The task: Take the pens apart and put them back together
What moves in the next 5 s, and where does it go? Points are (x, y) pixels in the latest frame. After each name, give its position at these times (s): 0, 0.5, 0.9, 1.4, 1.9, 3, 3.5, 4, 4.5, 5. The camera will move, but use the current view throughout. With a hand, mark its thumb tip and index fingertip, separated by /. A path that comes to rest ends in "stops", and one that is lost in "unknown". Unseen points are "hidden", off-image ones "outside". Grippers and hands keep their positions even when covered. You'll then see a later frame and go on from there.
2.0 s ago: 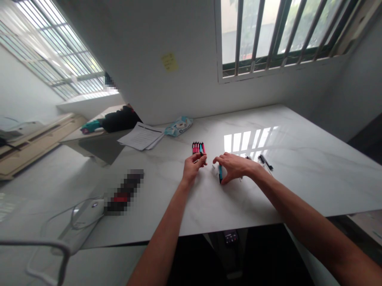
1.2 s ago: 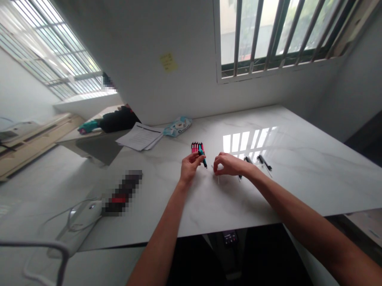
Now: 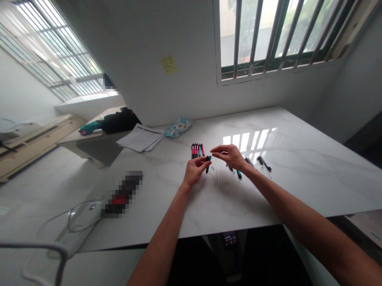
black pen grip section: (207, 159) (207, 158) (203, 157) (203, 157) (208, 160) (206, 159) (209, 162) (209, 163) (210, 162) (221, 138)
thin ink refill: (217, 176) (217, 176) (217, 177) (217, 151) (217, 147) (209, 151) (214, 154) (215, 153) (214, 155) (211, 149)
left hand: (212, 163)/(211, 158) (212, 162)/(210, 158) (208, 159)/(206, 155) (208, 158)/(205, 155) (213, 163)/(211, 159) (210, 163)/(210, 160) (214, 167)/(213, 164) (214, 167)/(214, 165) (214, 167)/(214, 165) (211, 162)/(207, 157)
right hand: (212, 154)/(210, 153) (212, 156)/(209, 154) (219, 175)/(215, 178) (216, 149)/(212, 152) (213, 149)/(211, 151) (215, 150)/(214, 150) (220, 145)/(220, 141) (219, 147)/(218, 142) (212, 162)/(212, 159) (226, 136)/(226, 136)

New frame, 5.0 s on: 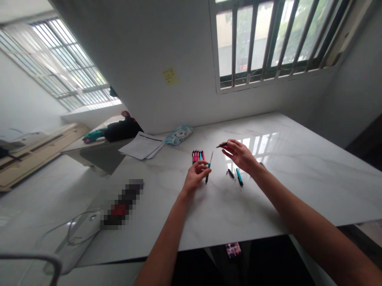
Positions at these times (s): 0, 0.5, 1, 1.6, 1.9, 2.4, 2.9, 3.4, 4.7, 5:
teal pen barrel: (208, 173) (199, 167) (199, 168) (205, 170) stops
black pen grip section: (221, 145) (220, 154) (218, 157) (213, 166) stops
left hand: (211, 170)/(208, 164) (202, 166)/(202, 164) (204, 167)/(204, 165) (210, 169)/(209, 167) stops
right hand: (226, 143)/(226, 144) (218, 157)/(217, 152) (217, 161)/(215, 156) (214, 164)/(214, 164) (215, 165)/(215, 165) (214, 161)/(222, 171) (216, 162)/(219, 168) (216, 163)/(217, 164) (216, 164)/(218, 165) (216, 166)/(218, 167)

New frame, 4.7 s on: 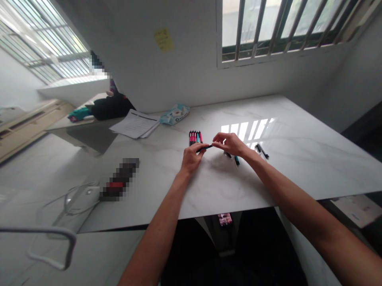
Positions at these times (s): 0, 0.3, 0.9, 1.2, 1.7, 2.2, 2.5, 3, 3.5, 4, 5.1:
teal pen barrel: (202, 149) (202, 149) (203, 149) (203, 148) (199, 149) (205, 143) (215, 139) (208, 139) (201, 141) (203, 137) (203, 137)
black pen grip section: (209, 146) (210, 147) (210, 146) (210, 145) (207, 147) (198, 143) (207, 137) (203, 135) (203, 147) (204, 143) (204, 143)
black pen grip section: (229, 155) (229, 155) (229, 155) (229, 155) (229, 155) (229, 155) (229, 155) (229, 155) (229, 155) (229, 155) (223, 142)
left hand: (206, 149)/(210, 145) (206, 149)/(210, 145) (206, 150)/(209, 144) (205, 149)/(207, 142) (195, 141)/(195, 137) (186, 140)/(187, 137) (190, 145)/(191, 140) (189, 148)/(192, 144) (189, 148)/(192, 143) (193, 148)/(198, 144) (205, 146)/(206, 144)
right hand: (212, 144)/(215, 145) (212, 146)/(215, 147) (212, 143)/(217, 148) (211, 146)/(211, 143) (207, 148)/(208, 147) (212, 143)/(213, 142) (221, 140)/(222, 140) (211, 142)/(211, 138) (202, 146)/(205, 142) (228, 148)/(219, 141) (223, 148)/(217, 135)

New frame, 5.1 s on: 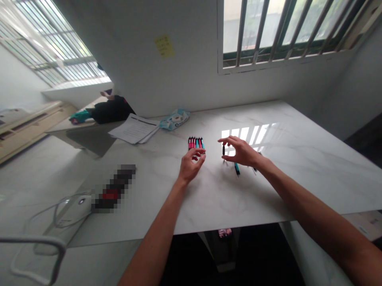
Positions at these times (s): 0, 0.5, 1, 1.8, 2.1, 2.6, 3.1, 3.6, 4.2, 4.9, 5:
teal pen barrel: (236, 168) (236, 168) (236, 168) (236, 168) (236, 168) (236, 168) (236, 168) (236, 168) (223, 162) (211, 163) (211, 164)
black pen grip section: (224, 150) (207, 154) (210, 157) (213, 159) (213, 159) (213, 158) (212, 147) (207, 157) (207, 154) stops
left hand: (205, 155)/(206, 153) (210, 157)/(206, 154) (212, 159)/(211, 157) (213, 161)/(212, 159) (213, 162)/(213, 160) (214, 160)/(212, 157) (206, 153)/(205, 148) (207, 153)/(204, 152) (212, 158)/(207, 154) (213, 160)/(211, 154) (213, 159)/(211, 153)
right hand: (223, 157)/(217, 143) (221, 159)/(215, 150) (217, 157)/(216, 150) (216, 159)/(217, 160) (216, 159)/(217, 160) (216, 156)/(219, 163) (217, 148)/(217, 154) (228, 169)/(220, 152) (229, 171)/(217, 148) (234, 169)/(234, 166) (233, 166)/(233, 167)

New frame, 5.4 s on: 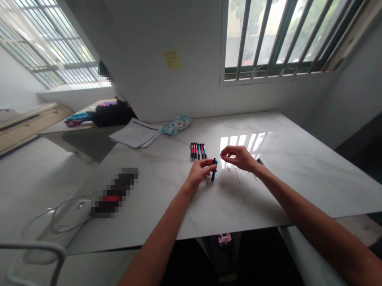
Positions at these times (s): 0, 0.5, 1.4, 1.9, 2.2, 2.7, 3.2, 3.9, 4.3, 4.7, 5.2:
thin ink refill: (237, 174) (237, 174) (237, 174) (237, 178) (233, 165) (227, 144) (220, 150) (217, 152) (222, 156) stops
right hand: (222, 158)/(221, 158) (221, 163)/(217, 160) (231, 156)/(226, 156) (234, 176)/(237, 183) (226, 179)/(222, 184) (223, 149)/(221, 149) (217, 159)/(215, 159) (229, 166)/(227, 167) (228, 148)/(229, 146) (226, 150)/(226, 146) (219, 167)/(219, 164)

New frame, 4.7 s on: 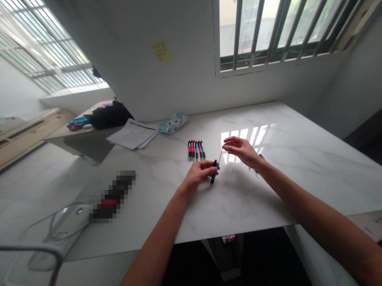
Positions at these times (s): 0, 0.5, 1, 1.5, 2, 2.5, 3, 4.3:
teal pen barrel: (215, 173) (214, 176) (213, 169) (199, 159) (198, 159) (199, 159) (203, 162) (205, 163)
black pen grip section: (215, 164) (216, 163) (230, 137) (225, 145) (224, 147) (220, 152) (214, 157) (215, 160)
thin ink refill: (220, 156) (221, 158) (218, 153) (211, 154) (209, 154) (211, 154) hidden hidden
left hand: (219, 169)/(219, 165) (219, 170)/(220, 166) (216, 165)/(215, 159) (202, 160)/(204, 156) (199, 159)/(202, 156) (200, 160)/(203, 157) (206, 162)/(209, 159) (210, 164)/(212, 160)
right hand: (224, 148)/(224, 143) (216, 167)/(217, 163) (233, 135)/(230, 135) (228, 145)/(224, 143) (227, 149)/(226, 146) (224, 153)/(222, 150) (219, 159)/(217, 156) (218, 159)/(219, 161)

